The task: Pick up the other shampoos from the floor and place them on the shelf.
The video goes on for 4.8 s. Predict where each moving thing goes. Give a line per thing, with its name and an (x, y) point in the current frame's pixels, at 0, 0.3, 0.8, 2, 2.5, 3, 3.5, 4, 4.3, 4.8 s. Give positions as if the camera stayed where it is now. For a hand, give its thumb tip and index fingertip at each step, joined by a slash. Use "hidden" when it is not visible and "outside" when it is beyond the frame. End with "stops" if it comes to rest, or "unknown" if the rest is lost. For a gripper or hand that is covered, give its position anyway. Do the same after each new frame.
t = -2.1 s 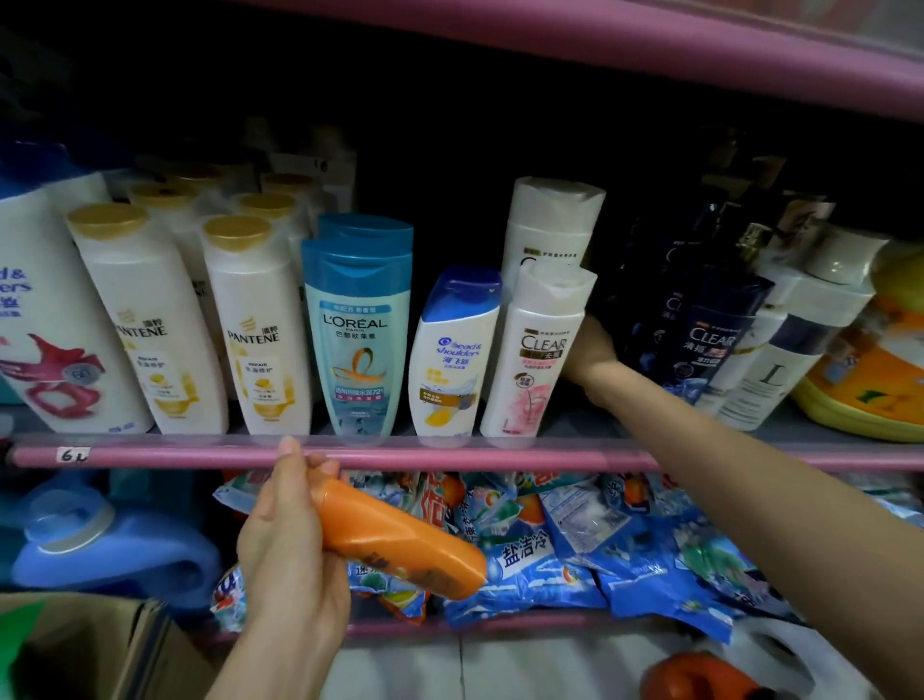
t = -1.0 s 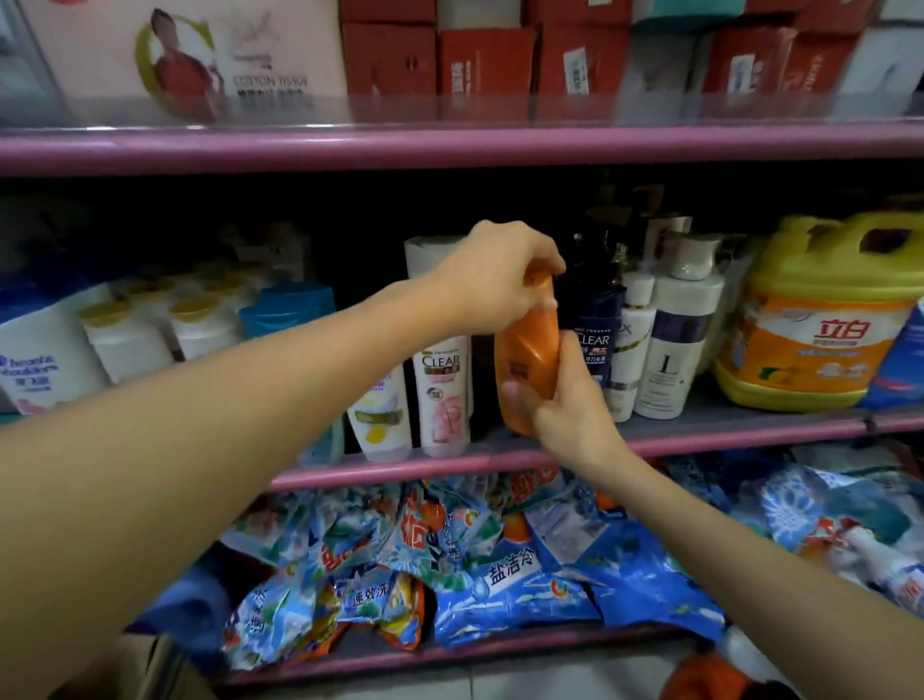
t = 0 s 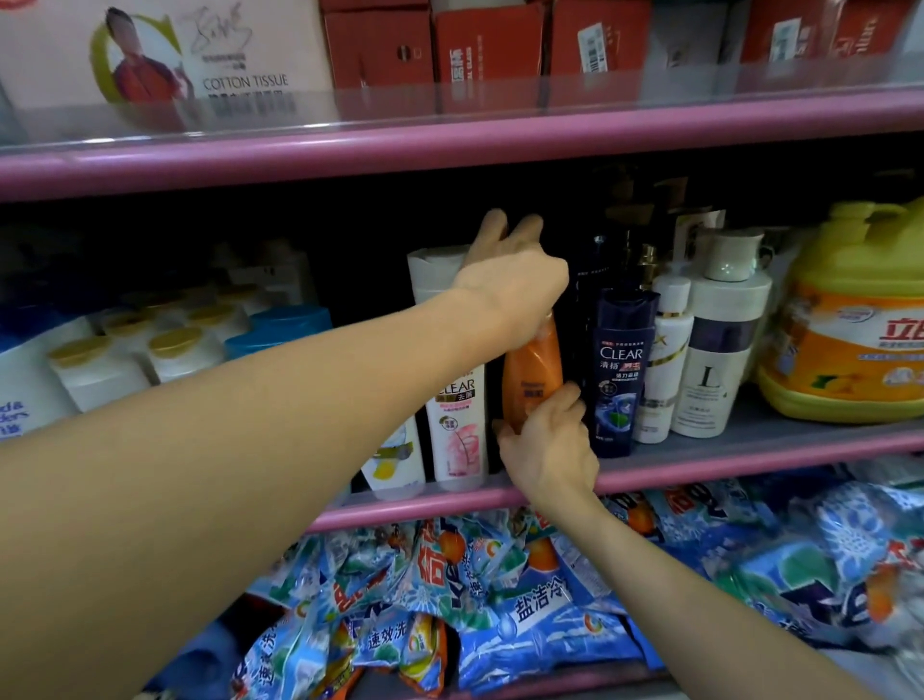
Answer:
orange shampoo bottle: (533, 371) (528, 361) (511, 334) (508, 321) (503, 342) stops
left hand: (546, 311)/(541, 288) (532, 238)/(537, 239) (490, 246)/(486, 233) (490, 246)/(486, 233) (532, 473)/(554, 457) outside outside outside outside outside
right hand: (502, 416)/(566, 385) (503, 405)/(560, 370) (491, 381)/(535, 355) (509, 380)/(531, 352) (519, 584)/(500, 571) outside outside outside outside outside/(480, 690)

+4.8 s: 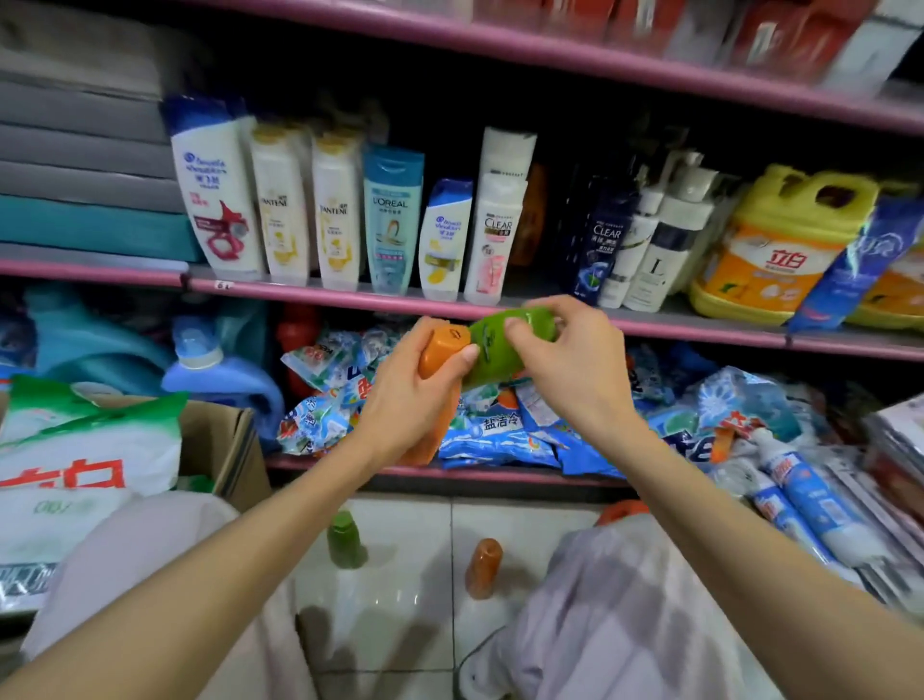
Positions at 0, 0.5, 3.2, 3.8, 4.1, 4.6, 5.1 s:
orange shampoo bottle: (437, 393) (460, 383) (448, 315) (441, 311) (442, 308) (510, 283) (572, 206)
green shampoo bottle: (505, 346) (490, 256) (542, 218) (543, 209) stops
left hand: (476, 343)/(467, 343) (495, 342)/(507, 316) (442, 294)/(436, 291) (431, 296)/(427, 291) (433, 286)/(435, 291) (527, 276)/(524, 254) (623, 173)/(594, 153)
right hand: (512, 314)/(515, 312) (523, 193)/(513, 182) (506, 252)/(544, 229) (517, 244)/(546, 236) (514, 244)/(544, 237) (539, 272)/(540, 270) (522, 243)/(577, 216)

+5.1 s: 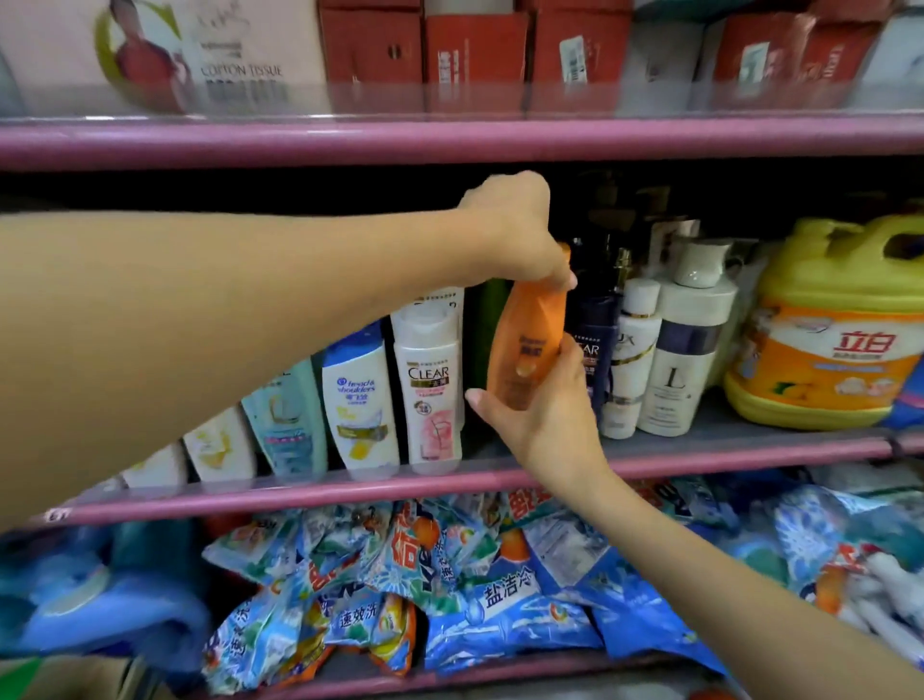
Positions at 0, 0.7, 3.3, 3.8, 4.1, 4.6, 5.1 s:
orange shampoo bottle: (527, 335) (501, 344) (488, 346) (495, 343) stops
left hand: (592, 279)/(543, 257) (537, 240)/(515, 259) unknown
right hand: (466, 393)/(542, 335) (474, 376)/(524, 346) (475, 399)/(512, 357) (483, 447)/(514, 396) unknown

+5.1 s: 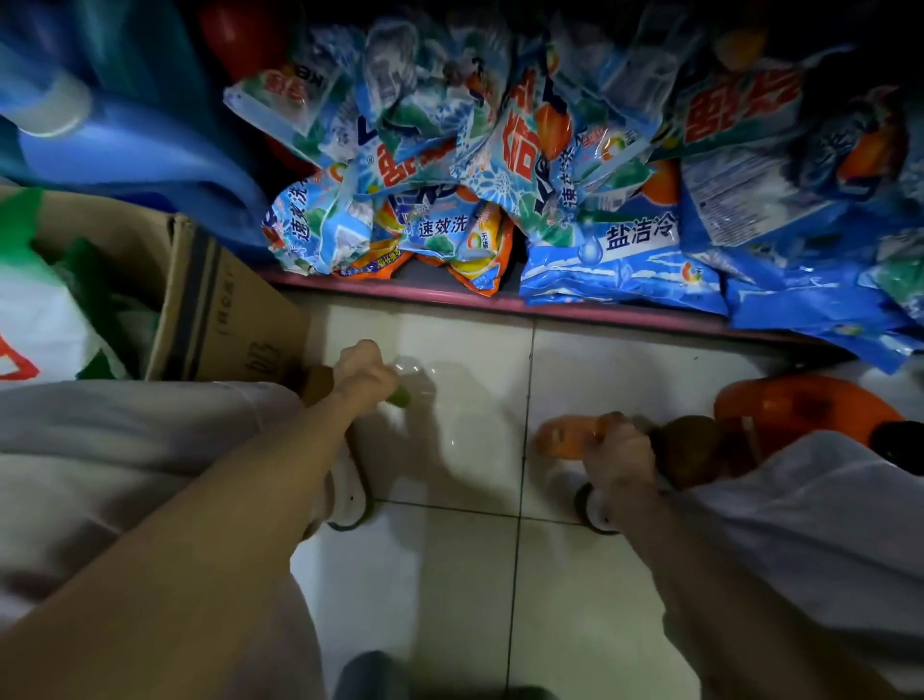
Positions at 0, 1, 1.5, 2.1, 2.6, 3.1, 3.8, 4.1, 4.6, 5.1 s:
orange shampoo bottle: (575, 436) (857, 282) hidden hidden hidden hidden hidden hidden hidden hidden
green shampoo bottle: (393, 393) hidden hidden hidden hidden hidden outside outside hidden hidden
right hand: (585, 436)/(589, 437) outside unknown

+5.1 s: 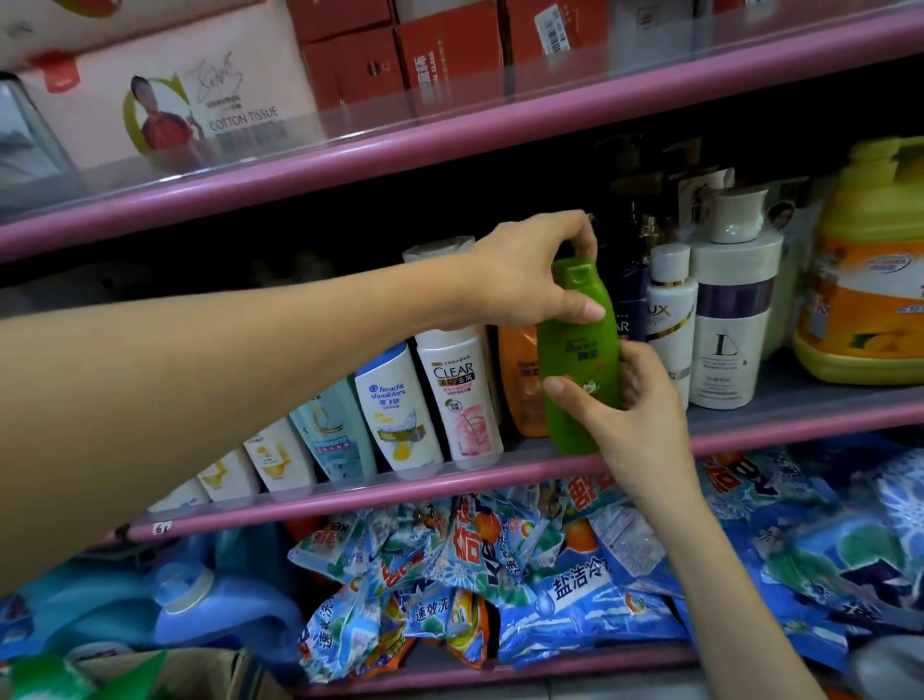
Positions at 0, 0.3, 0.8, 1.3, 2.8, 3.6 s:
green shampoo bottle: (579, 358) (559, 361) (535, 377) stops
left hand: (606, 304)/(594, 261) (583, 309)/(572, 268) (559, 303)/(544, 294) (521, 293)/(524, 276) (520, 288)/(533, 269) (523, 284)/(523, 274)
right hand: (548, 378)/(579, 354) (528, 382)/(563, 350) (506, 405)/(564, 351) (493, 417)/(588, 351) stops

